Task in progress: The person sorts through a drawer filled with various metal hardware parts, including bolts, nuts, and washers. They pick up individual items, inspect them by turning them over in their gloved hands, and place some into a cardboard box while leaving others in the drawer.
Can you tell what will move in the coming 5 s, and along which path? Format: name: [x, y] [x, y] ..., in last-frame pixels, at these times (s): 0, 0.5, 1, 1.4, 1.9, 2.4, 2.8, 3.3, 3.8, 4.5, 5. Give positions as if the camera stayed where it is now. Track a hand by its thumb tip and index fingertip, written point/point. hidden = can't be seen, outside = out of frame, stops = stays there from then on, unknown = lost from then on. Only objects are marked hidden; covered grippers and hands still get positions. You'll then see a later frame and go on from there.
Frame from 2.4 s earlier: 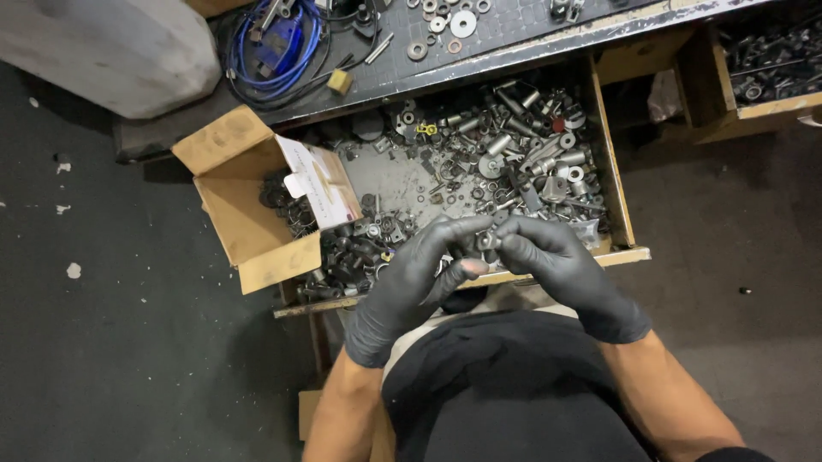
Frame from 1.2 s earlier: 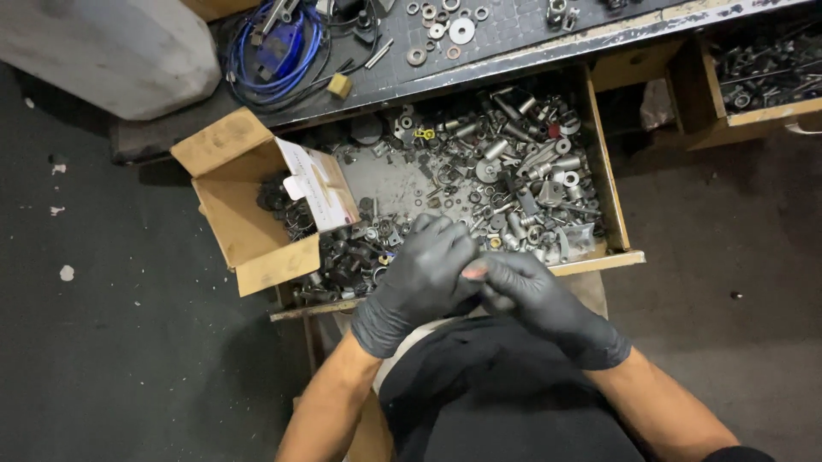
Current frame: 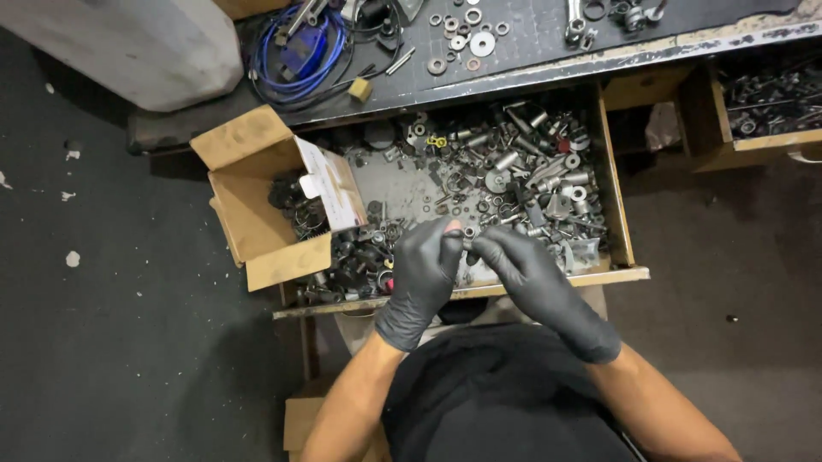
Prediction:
long steel bolt: [473, 239] [473, 239] [499, 245] [516, 257] [529, 273] [509, 276] [504, 271] [500, 260] [501, 269] stops
steel hex nut: [469, 234] [466, 237] [464, 239] [462, 242] [459, 247] [454, 251] [466, 263] [481, 255] [484, 267] stops
left hand: [461, 225]/[458, 241] [452, 221]/[459, 230] [427, 209]/[445, 238] [453, 240]/[475, 228] [458, 252]/[462, 230] [454, 246]/[459, 235] [467, 249]/[478, 242] [492, 265]/[487, 235] [499, 279]/[487, 246] [510, 286]/[491, 245] [492, 283]/[488, 262]
right hand: [476, 239]/[473, 257] [475, 240]/[472, 245] [483, 245]/[486, 234] [502, 254]/[507, 241] [512, 269]/[518, 255] [503, 283]/[504, 260] [502, 275]/[503, 256] [512, 267]/[509, 256] [516, 266]/[505, 255] [506, 281]/[503, 264] [507, 279]/[501, 269]

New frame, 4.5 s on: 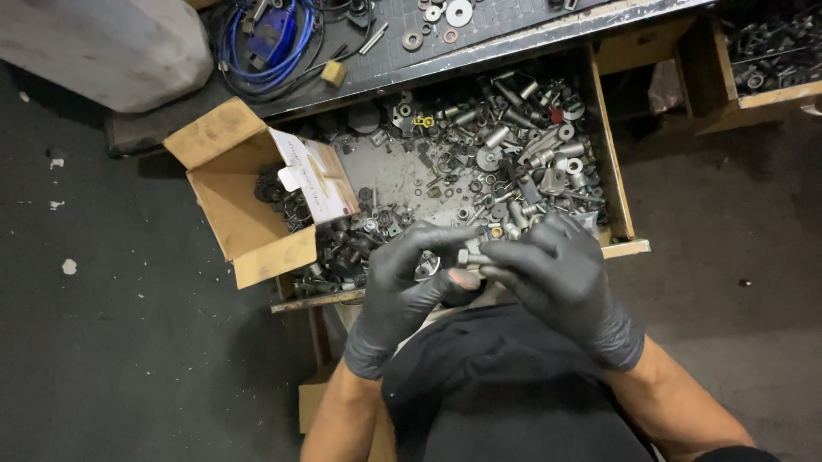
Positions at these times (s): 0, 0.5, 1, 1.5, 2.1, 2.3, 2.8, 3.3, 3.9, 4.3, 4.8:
long steel bolt: [480, 259] [480, 259] [479, 259] [490, 247] [478, 255] [479, 256] [482, 255] [485, 249] [488, 238] [527, 184] hidden
left hand: [490, 271]/[468, 229] [473, 269]/[469, 247] [478, 266]/[469, 253] [477, 257]/[472, 233] [473, 259]/[464, 254] [471, 249]/[474, 265] [475, 263]/[470, 235] [475, 266]/[483, 227] [447, 239]/[442, 240] [383, 259]/[371, 231] [490, 228]/[487, 183]
right hand: [488, 266]/[484, 249] [491, 263]/[483, 253] [488, 262]/[482, 248] [490, 252]/[489, 235] [491, 258]/[479, 245] [490, 263]/[487, 254] [487, 264]/[483, 244] [488, 241]/[480, 248] [484, 244]/[481, 229] [530, 188]/[524, 188] outside

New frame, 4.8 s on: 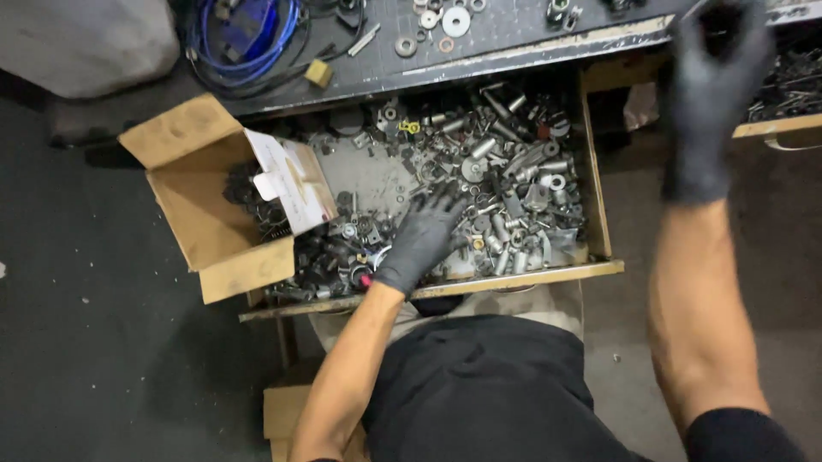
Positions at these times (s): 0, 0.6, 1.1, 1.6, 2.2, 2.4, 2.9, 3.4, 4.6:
shiny hex nut: hidden hidden hidden hidden [459, 257] [441, 251] hidden hidden hidden
left hand: [473, 242]/[471, 195] [394, 193]/[404, 174] [425, 234]/[423, 222] [441, 246]/[443, 231] [467, 275]/[460, 240] [451, 258]/[450, 246] [416, 267]/[408, 244] [397, 247]/[393, 215] [388, 234]/[385, 228]
right hand: [690, 14]/outside [699, 42]/[707, 32] [520, 152]/[511, 140] [522, 151]/[512, 138] [513, 160]/[505, 146] [514, 160]/[504, 148] [512, 166]/[503, 152] [508, 168]/[500, 152] [504, 170]/[501, 156]

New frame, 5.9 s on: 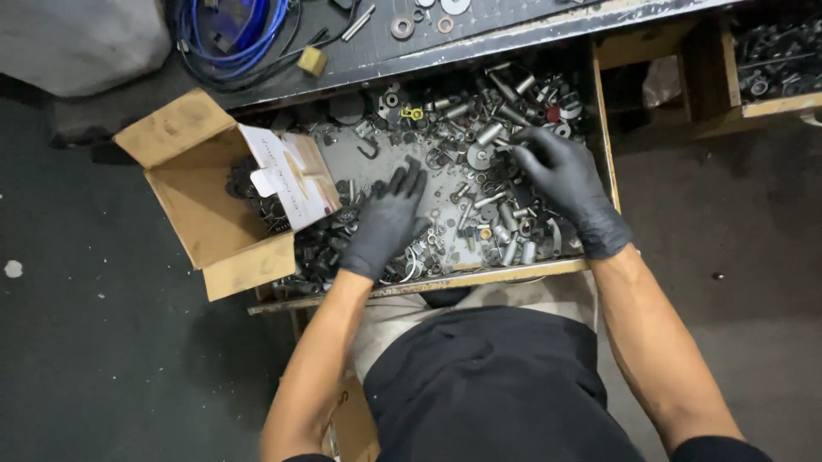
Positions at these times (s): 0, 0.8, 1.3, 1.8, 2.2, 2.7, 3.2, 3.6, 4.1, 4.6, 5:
large flat washer: [480, 155] [480, 155] [480, 155] [475, 181] [471, 199] [467, 219] [366, 248] [359, 246] stops
large thin metal ring: [397, 263] [397, 263] [397, 263] [397, 263] [397, 263] [397, 263] [417, 243] [425, 235] [427, 229] [427, 229] [408, 227]
left hand: [429, 227]/[427, 176] [468, 168]/[477, 128] [444, 242]/[446, 203] [460, 206]/[463, 179] [451, 214]/[453, 193] [459, 225]/[456, 230] [371, 258]/[360, 237] [437, 230]/[439, 206] [432, 207]/[437, 198] [386, 257]/[393, 230] [433, 253]/[460, 222]
right hand: [513, 155]/[510, 139] [478, 193]/[483, 189] [494, 180]/[501, 160] [497, 192]/[477, 158] [490, 175]/[483, 138] [477, 232]/[471, 209] [530, 148]/[542, 108] [512, 147]/[517, 106] [510, 152]/[512, 114] [499, 163]/[492, 132] [507, 178]/[511, 164]

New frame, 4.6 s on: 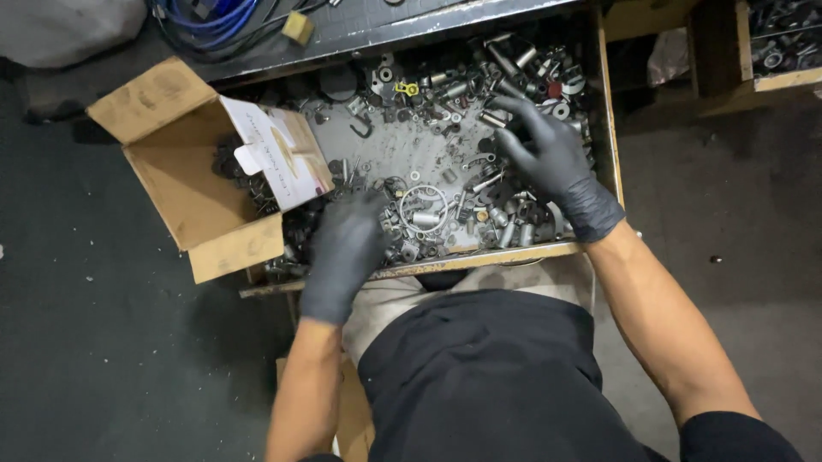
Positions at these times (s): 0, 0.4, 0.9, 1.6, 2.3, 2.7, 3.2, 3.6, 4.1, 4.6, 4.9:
large thin metal ring: [423, 209] [405, 207] [384, 205] [341, 176] stops
left hand: [384, 238]/[390, 210] [432, 234]/[461, 202] [442, 220]/[450, 189] [405, 224]/[398, 194] [395, 207]/[378, 182] [415, 183]/[409, 177] [406, 177]/[403, 153] [378, 185]/[383, 165] [434, 172]/[414, 115] [401, 132]/[427, 79] [417, 139]/[420, 123]
right hand: [502, 139]/[495, 106] [510, 156]/[515, 142] [518, 145]/[521, 136] [517, 143]/[522, 132] [431, 199]/[426, 200] [434, 208]/[437, 198] [411, 169]/[414, 157] unknown

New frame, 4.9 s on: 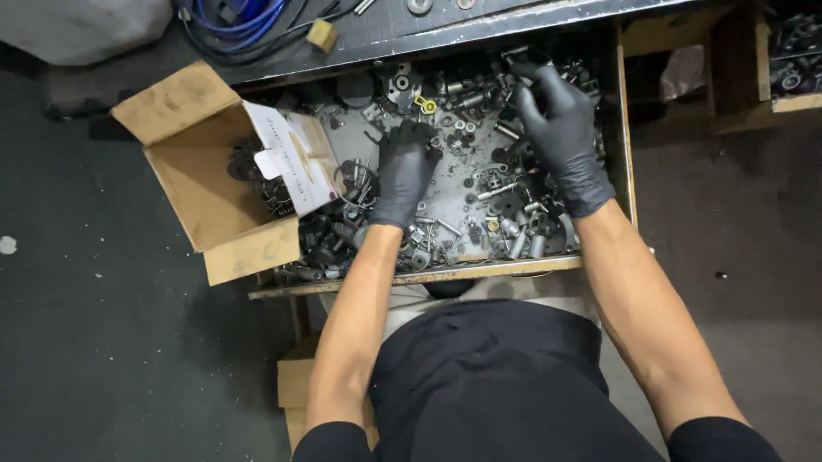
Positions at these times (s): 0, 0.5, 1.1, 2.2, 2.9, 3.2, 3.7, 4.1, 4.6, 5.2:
small metal ring clamp: hidden [439, 147] hidden [416, 220] [433, 272] hidden hidden hidden hidden hidden
yellow plastic clip: [425, 104] [425, 104] [425, 104] [425, 104] [425, 104] [425, 104] [425, 104] [425, 104] [430, 111] [449, 163]
left hand: [429, 150]/[433, 135] [447, 162]/[444, 145] [400, 247]/[392, 234] [386, 246]/[387, 222] [407, 276]/[425, 264] [416, 248]/[401, 216] [415, 254]/[415, 218] [452, 169]/[427, 122] [450, 153]/[419, 99] [417, 113]/[398, 93]
right hand: [524, 86]/[516, 69] [456, 172]/[452, 149] [495, 112]/[492, 89] [418, 223]/[422, 232] [450, 273]/[438, 260] [455, 194]/[461, 198] outside [512, 68]/[515, 76] [500, 90]/[513, 96] [491, 105]/[492, 101]

